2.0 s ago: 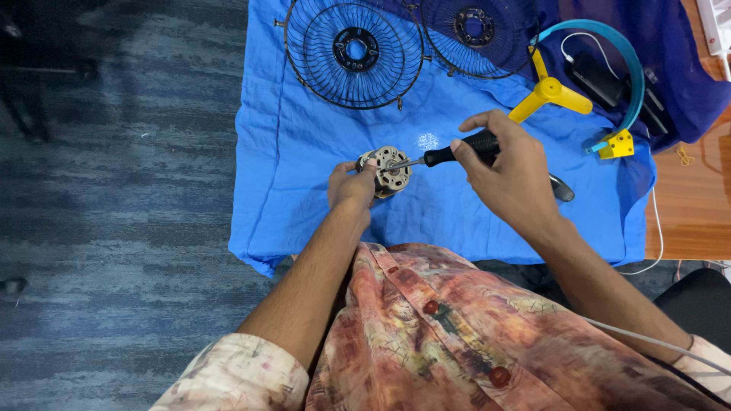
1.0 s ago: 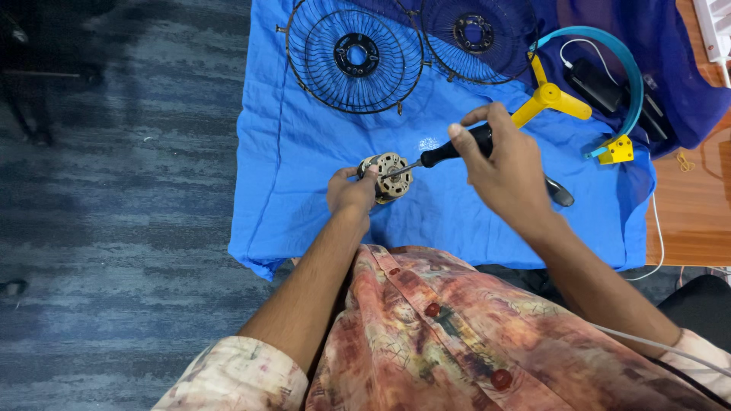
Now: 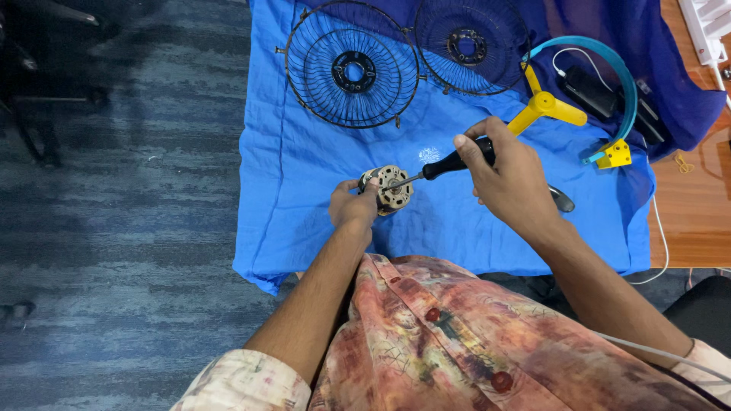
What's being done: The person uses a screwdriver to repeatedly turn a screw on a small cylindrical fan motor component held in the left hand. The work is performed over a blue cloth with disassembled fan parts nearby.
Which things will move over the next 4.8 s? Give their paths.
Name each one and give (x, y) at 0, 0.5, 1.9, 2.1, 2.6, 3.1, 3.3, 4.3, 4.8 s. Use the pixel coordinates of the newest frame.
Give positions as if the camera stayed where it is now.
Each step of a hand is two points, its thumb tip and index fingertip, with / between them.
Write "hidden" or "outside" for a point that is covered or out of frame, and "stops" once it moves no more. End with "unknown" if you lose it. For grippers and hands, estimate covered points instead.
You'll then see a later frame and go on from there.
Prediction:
right hand: (461, 151)/(470, 149) (457, 151)/(466, 131) (464, 155)/(471, 137) (460, 154)/(474, 149) (464, 152)/(474, 127) (456, 154)/(474, 144) (462, 150)/(472, 133) (459, 147)/(483, 125) (454, 145)/(462, 140)

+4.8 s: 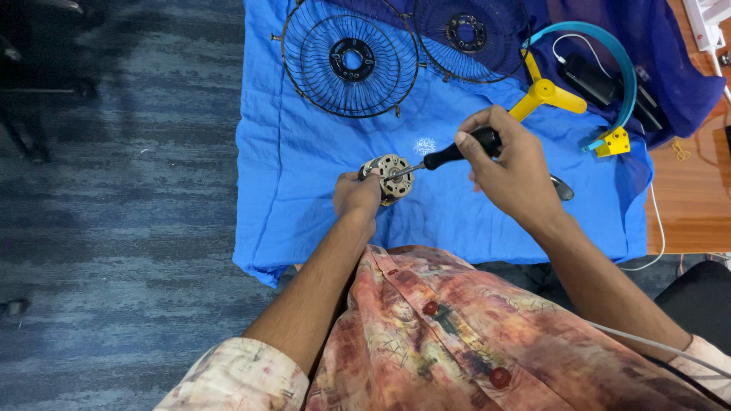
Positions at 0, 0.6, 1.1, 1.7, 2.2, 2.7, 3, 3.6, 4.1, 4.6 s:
black-handled screwdriver: (447, 154) (448, 148) (440, 148) (444, 145) (440, 146) (440, 147) (437, 144) (440, 152) (435, 148) (433, 145)
left hand: (376, 171)/(359, 176) (393, 178)/(370, 155) (385, 191)/(385, 162) (391, 196)/(372, 149) (395, 199)/(380, 163) (383, 197)/(377, 158) (385, 203)/(382, 164) (394, 208)/(390, 165) (396, 193)/(391, 157) (392, 199)/(371, 146)
right hand: (455, 136)/(463, 131) (459, 140)/(469, 118) (452, 145)/(457, 116) (455, 131)/(463, 118) (457, 125)/(461, 95) (458, 140)/(464, 119) (453, 141)/(459, 114) (447, 139)/(459, 117) (443, 151)/(442, 117) (445, 148)/(444, 123)

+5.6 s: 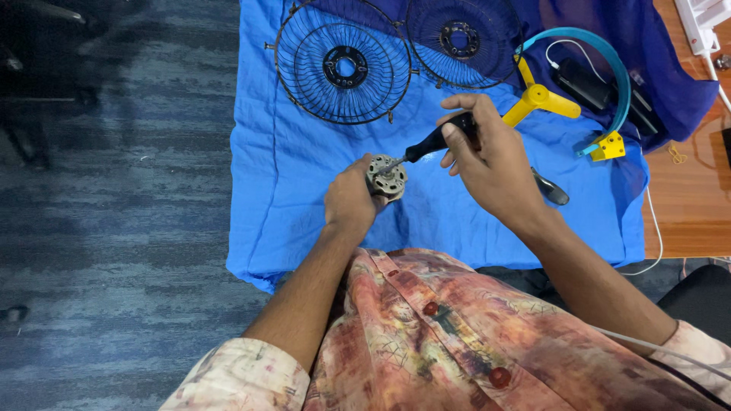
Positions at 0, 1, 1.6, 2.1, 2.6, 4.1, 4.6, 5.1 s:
left hand: (384, 199)/(366, 151) (385, 192)/(381, 157) (389, 195)/(379, 155) (393, 192)/(381, 164) (387, 190)/(373, 165) (402, 206)/(382, 161) stops
right hand: (442, 127)/(445, 106) (433, 138)/(442, 118) (435, 132)/(451, 127) (446, 118)/(459, 116) (431, 126)/(442, 101) (443, 131)/(454, 123) (450, 116)/(464, 115) (445, 130)/(454, 109)

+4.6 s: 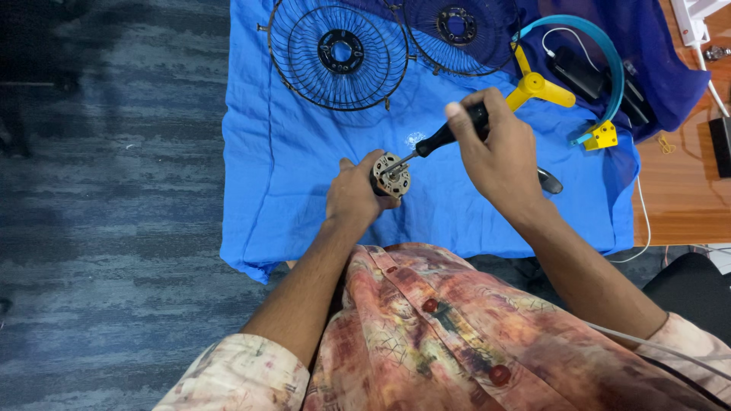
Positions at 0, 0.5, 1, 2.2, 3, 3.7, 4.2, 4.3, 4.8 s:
right hand: (453, 110)/(467, 109) (448, 124)/(457, 103) (446, 125)/(461, 127) (438, 136)/(453, 107) (453, 128)/(470, 112) (467, 109)/(463, 112) (464, 119)/(472, 118) (465, 115)/(475, 125) (467, 118)/(466, 111)

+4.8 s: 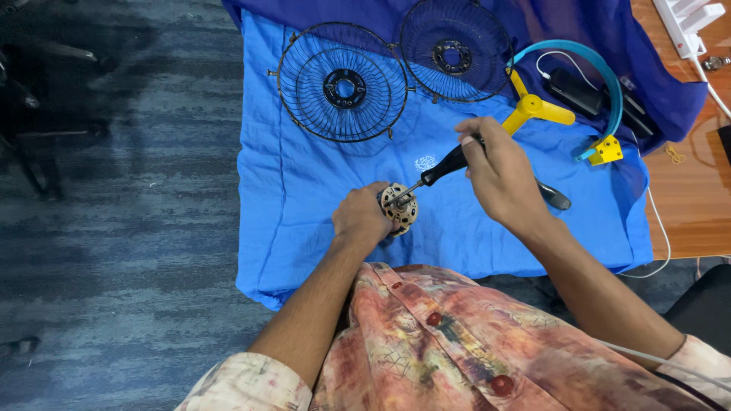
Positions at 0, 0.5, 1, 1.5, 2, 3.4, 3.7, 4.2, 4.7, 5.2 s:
right hand: (462, 140)/(460, 133) (452, 147)/(473, 138) (452, 141)/(448, 130) (445, 151)/(452, 135) (448, 144)/(459, 152) (461, 144)/(467, 139) (458, 148)/(462, 140) (457, 145)/(459, 132) (456, 146)/(484, 142) (449, 139)/(456, 134)

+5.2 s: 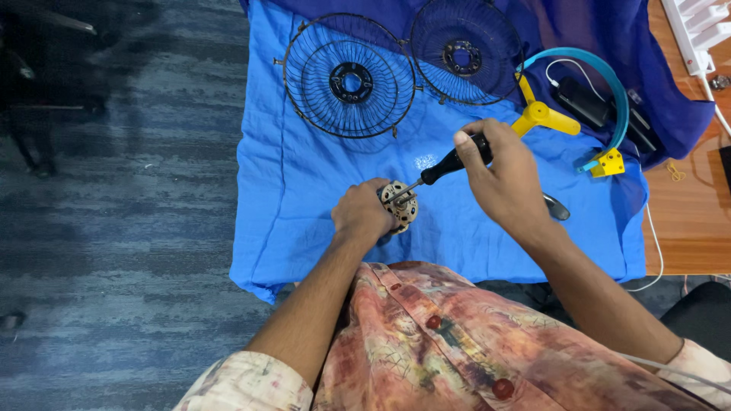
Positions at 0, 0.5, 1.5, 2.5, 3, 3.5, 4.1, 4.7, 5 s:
right hand: (456, 135)/(464, 131) (457, 130)/(464, 124) (459, 148)/(476, 150) (448, 143)/(468, 142) (450, 136)/(454, 127) (456, 152)/(467, 148) (448, 148)/(454, 126) (458, 140)/(468, 144) (452, 144)/(467, 147)

